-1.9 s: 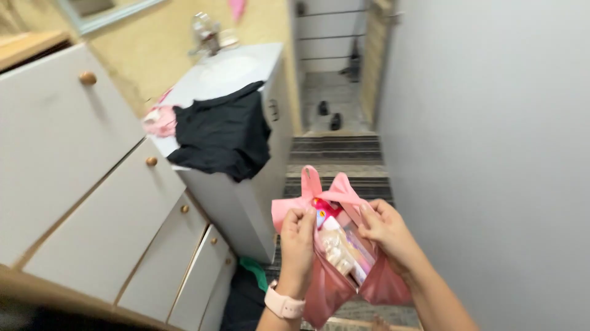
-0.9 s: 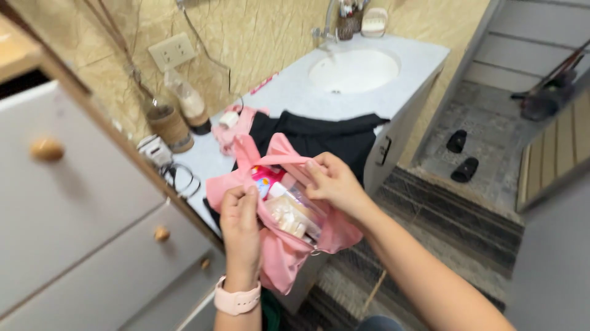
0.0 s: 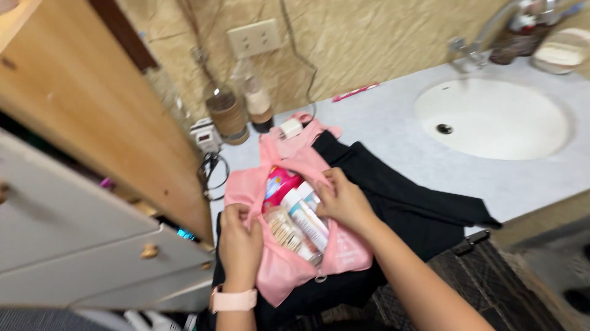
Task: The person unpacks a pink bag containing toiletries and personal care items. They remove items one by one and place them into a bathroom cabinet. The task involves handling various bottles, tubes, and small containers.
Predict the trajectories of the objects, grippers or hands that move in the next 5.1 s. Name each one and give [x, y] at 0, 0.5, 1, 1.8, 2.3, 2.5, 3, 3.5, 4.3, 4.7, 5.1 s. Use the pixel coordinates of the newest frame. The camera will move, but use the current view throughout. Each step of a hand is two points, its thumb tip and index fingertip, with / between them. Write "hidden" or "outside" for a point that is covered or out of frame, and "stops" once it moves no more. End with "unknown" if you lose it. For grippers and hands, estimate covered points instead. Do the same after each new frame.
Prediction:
pink zippered bag: [293, 230] [262, 237] [242, 244] [248, 235] [214, 240] [214, 240] [214, 240] [264, 218] [292, 240] [303, 212] [303, 212]
pack of cotton swabs: [285, 231] [273, 228] [275, 230] [283, 192] [249, 190] [236, 149] [234, 148] [235, 154] stops
pair of purple shampoo bottles with white caps: [307, 217] [228, 226] [228, 226] [228, 226] [228, 226] [228, 226] [246, 220] [259, 216] [252, 218] [34, 303] outside
white cabinet door with red inner side: [60, 207] [60, 207] [60, 207] [60, 207] [60, 207] [60, 207] [60, 207] [60, 207] [60, 207] [60, 207] outside
left hand: [255, 215]/[246, 206] [257, 230]/[254, 214] [251, 240]/[251, 218] [256, 236]/[247, 205] [249, 218]/[220, 187] [227, 204]/[203, 186] [243, 201]/[242, 189] [269, 228]/[274, 218] [261, 218]/[261, 206] [106, 205]/[85, 192] [2, 193]/outside
right hand: [316, 194]/[325, 176] [286, 220]/[282, 202] [276, 221]/[274, 211] [307, 175]/[305, 167] [272, 206]/[257, 169] [251, 149]/[257, 134] [237, 177]/[239, 145] [279, 190]/[274, 183] [290, 217]/[290, 161] [215, 203]/[232, 131] [182, 251]/[185, 181]

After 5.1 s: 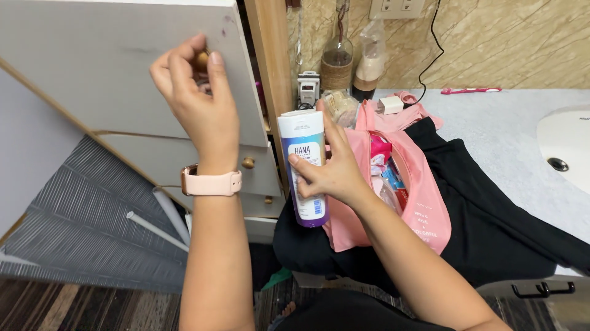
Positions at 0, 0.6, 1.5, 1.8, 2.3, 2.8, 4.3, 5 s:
pair of purple shampoo bottles with white caps: [305, 168] [288, 200] [100, 158] [31, 111] [67, 41] [89, 37] [110, 47] [110, 47]
white cabinet door with red inner side: [129, 69] [3, 168] [49, 163] stops
left hand: [216, 57]/[203, 42] [131, 250]/[35, 266] [176, 178]/[132, 153] [114, 120]/[47, 108] [117, 59]/[48, 46] [134, 58]/[67, 48] [124, 80]/[117, 67] [267, 146]/[267, 144]
right hand: [294, 164]/[320, 104] [276, 192]/[291, 125] [155, 183]/[142, 100] [172, 120]/[168, 90] [167, 103]/[160, 92] [167, 108]/[161, 96] [119, 69]/[109, 53] [280, 148]/[273, 138]

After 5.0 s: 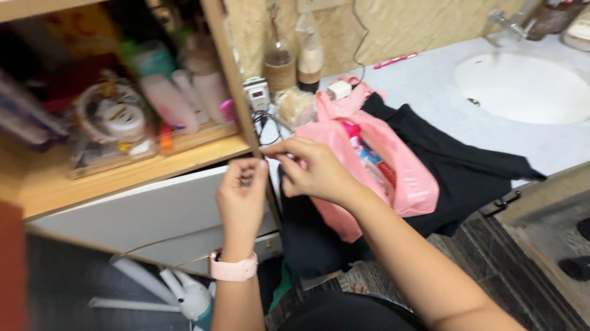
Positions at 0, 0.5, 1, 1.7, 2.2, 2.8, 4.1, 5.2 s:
pink zippered bag: [371, 170] [367, 173] [365, 169] [375, 168] [375, 168] [375, 168] [359, 165] [359, 165]
hot pink sanitary pad packet: [351, 131] [351, 131] [341, 145] [332, 145] [230, 168] [41, 76] hidden hidden
left hand: [263, 163]/[260, 162] [368, 167]/[362, 148] [341, 174]/[326, 147] [336, 149]/[298, 136] [256, 194]/[204, 192] [39, 83]/[2, 89] [367, 167]/[374, 159] [332, 171]/[322, 155]
right hand: [280, 161]/[269, 152] [377, 155]/[368, 139] [355, 157]/[337, 130] [363, 155]/[346, 118] [253, 181]/[268, 170] [212, 196]/[196, 184] [372, 155]/[361, 140] [373, 152]/[369, 131]

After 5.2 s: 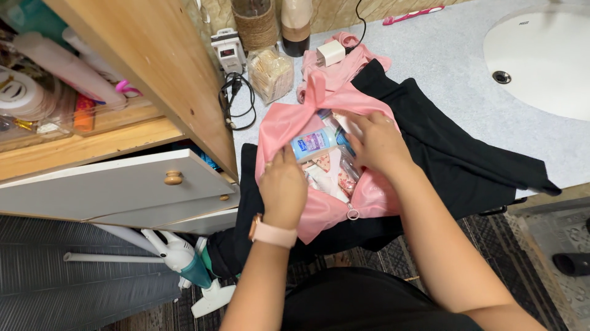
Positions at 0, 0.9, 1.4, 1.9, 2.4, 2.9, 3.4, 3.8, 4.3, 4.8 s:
blue deodorant stick: [315, 142] [241, 151] outside outside [36, 108] [91, 115] [103, 112] [61, 100] [6, 71] [36, 76]
small orange tube with pink cap: [85, 112] [85, 112] [85, 112] [85, 112] [92, 116] [100, 119] [107, 122] [42, 83] outside outside
pale pink oval bottle: [69, 69] [69, 69] [69, 69] [69, 74] [69, 79] [105, 77] [70, 88] [70, 88] hidden hidden
left hand: [296, 165]/[286, 144] [251, 184]/[224, 128] outside outside [49, 83]/[57, 80] [100, 83]/[98, 77] [98, 106]/[88, 94] [45, 84]/[3, 59] outside outside
right hand: [349, 144]/[349, 117] [261, 182]/[237, 131] [62, 157]/outside outside [7, 158]/outside [61, 163]/[32, 59] [69, 160]/[44, 63] [20, 135]/outside outside outside

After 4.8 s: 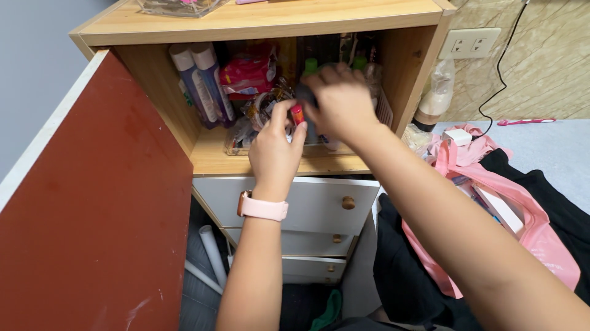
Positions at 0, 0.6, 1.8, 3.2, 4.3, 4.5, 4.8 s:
pink zippered bag: [493, 221] [493, 221] [493, 221] [478, 221] [510, 217] stops
small orange tube with pink cap: [298, 116] [305, 130] [308, 129] [309, 136] stops
clear zippered toiletry pouch: hidden hidden hidden [474, 233] [490, 187] [474, 212] [463, 219]
pale pink comb: hidden hidden hidden [475, 233] [496, 189] [478, 214] [466, 225]
left hand: [305, 123]/[292, 103] [310, 130]/[302, 123] [319, 129]/[291, 99] [468, 236]/[442, 209] [485, 201]/[458, 176] [465, 224]/[446, 201] [449, 233]/[435, 210]
right hand: [306, 104]/[309, 83] [336, 123]/[320, 94] [352, 94]/[357, 72] [508, 215]/[503, 202] [506, 195]/[504, 182] [500, 215]/[494, 203] [509, 225]/[493, 207]

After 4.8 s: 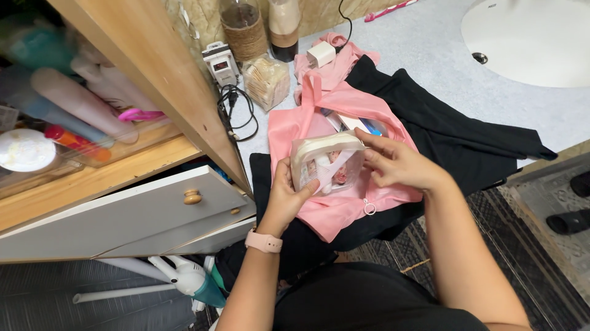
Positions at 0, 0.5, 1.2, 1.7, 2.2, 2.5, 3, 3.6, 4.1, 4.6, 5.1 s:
clear zippered toiletry pouch: [328, 163] [334, 166] [322, 163] [336, 153] [331, 161] [340, 157] [352, 168] [329, 165] [353, 127] [344, 166] [344, 166]
pale pink comb: [332, 168] [335, 174] hidden hidden hidden hidden hidden [331, 121] [344, 183] [344, 183] hidden
left hand: [317, 183]/[303, 160] [321, 185]/[305, 158] [322, 186]/[303, 157] [323, 179]/[319, 161] [323, 160]/[318, 146] [307, 156]/[320, 160] [356, 160]/[345, 151] [295, 100]/[292, 98] [318, 152]/[312, 148] [318, 159]/[326, 158] [325, 167]/[327, 162]
right hand: [366, 156]/[354, 138] [373, 150]/[372, 143] [341, 147]/[335, 135] [295, 194]/[286, 182] [348, 172]/[348, 158] [361, 180]/[365, 164] [359, 174]/[367, 166] [355, 164]/[363, 150] [390, 134]/[395, 127] [364, 172]/[354, 165] [365, 185]/[363, 179]

